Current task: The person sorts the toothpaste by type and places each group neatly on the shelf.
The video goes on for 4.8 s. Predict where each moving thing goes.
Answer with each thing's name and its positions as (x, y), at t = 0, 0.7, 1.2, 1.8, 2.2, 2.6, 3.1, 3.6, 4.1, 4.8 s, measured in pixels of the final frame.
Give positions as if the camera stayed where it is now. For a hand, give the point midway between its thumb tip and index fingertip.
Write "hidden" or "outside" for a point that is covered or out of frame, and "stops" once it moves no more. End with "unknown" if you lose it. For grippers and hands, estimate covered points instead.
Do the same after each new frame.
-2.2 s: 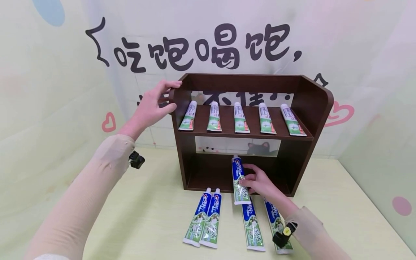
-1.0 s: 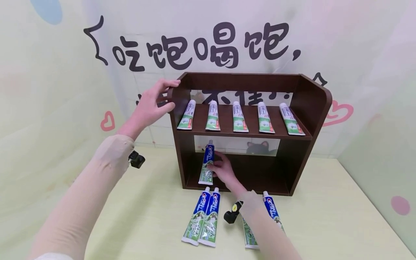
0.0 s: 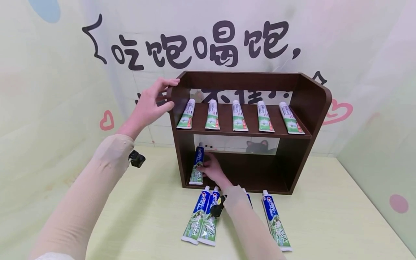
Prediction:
right hand: (194, 159) (192, 163) (192, 165) (192, 169) (191, 169) (190, 168) (190, 168) (190, 168) (190, 168) (192, 163)

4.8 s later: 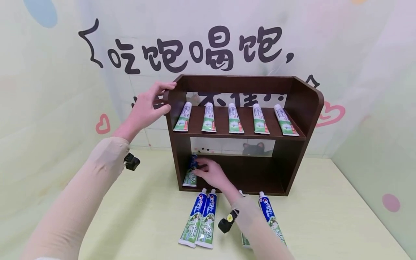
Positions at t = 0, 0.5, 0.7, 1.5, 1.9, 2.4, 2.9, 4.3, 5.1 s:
right hand: (189, 165) (192, 164) (196, 164) (222, 172) (234, 176) (249, 183) (257, 190) (261, 211) (257, 214)

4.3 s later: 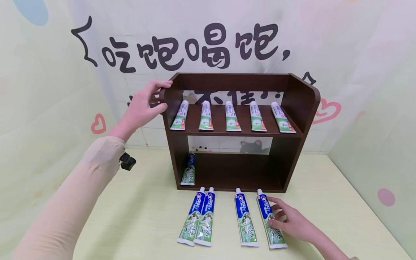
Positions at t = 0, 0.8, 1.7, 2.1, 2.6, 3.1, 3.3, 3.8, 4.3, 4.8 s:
blue and green Crest toothpaste tube: (270, 219) (264, 221) (262, 214) (254, 203) (240, 190) (230, 178) (227, 175) (222, 168) (219, 166) (214, 164)
right hand: (259, 209) (255, 211) (255, 205) (248, 194) (237, 182) (228, 172) (225, 170) (218, 165) (214, 162) (209, 160)

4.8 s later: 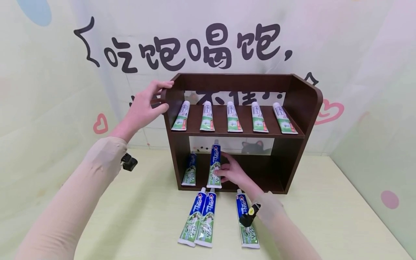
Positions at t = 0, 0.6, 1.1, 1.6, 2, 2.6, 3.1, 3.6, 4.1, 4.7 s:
blue and green Crest toothpaste tube: (215, 165) (211, 163) (209, 163) (209, 163) (210, 164) (207, 167) stops
right hand: (211, 161) (207, 159) (205, 159) (205, 159) (205, 159) (202, 163) (202, 164) (201, 166) stops

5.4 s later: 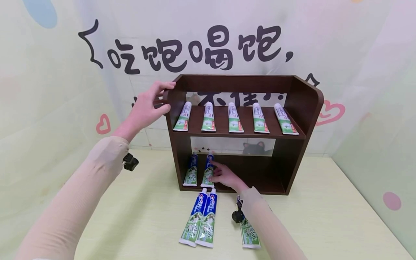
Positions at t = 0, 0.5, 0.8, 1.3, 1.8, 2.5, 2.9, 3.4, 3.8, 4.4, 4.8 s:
right hand: (202, 169) (204, 168) (210, 164) (217, 164) (224, 174) (235, 188) (238, 193) (240, 200) (239, 205) (236, 207) (233, 207)

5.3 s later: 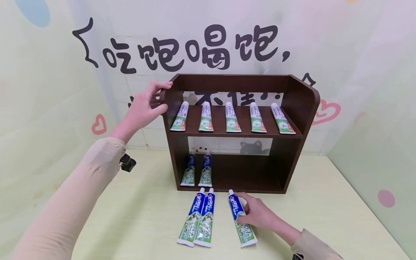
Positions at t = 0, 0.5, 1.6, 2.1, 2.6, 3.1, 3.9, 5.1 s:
blue and green Crest toothpaste tube: (240, 219) (241, 218) (239, 212) (236, 205) (236, 198) (233, 192) (231, 181) (230, 171)
right hand: (227, 206) (227, 205) (226, 198) (226, 193) (226, 186) (225, 181) (224, 171) (225, 162)

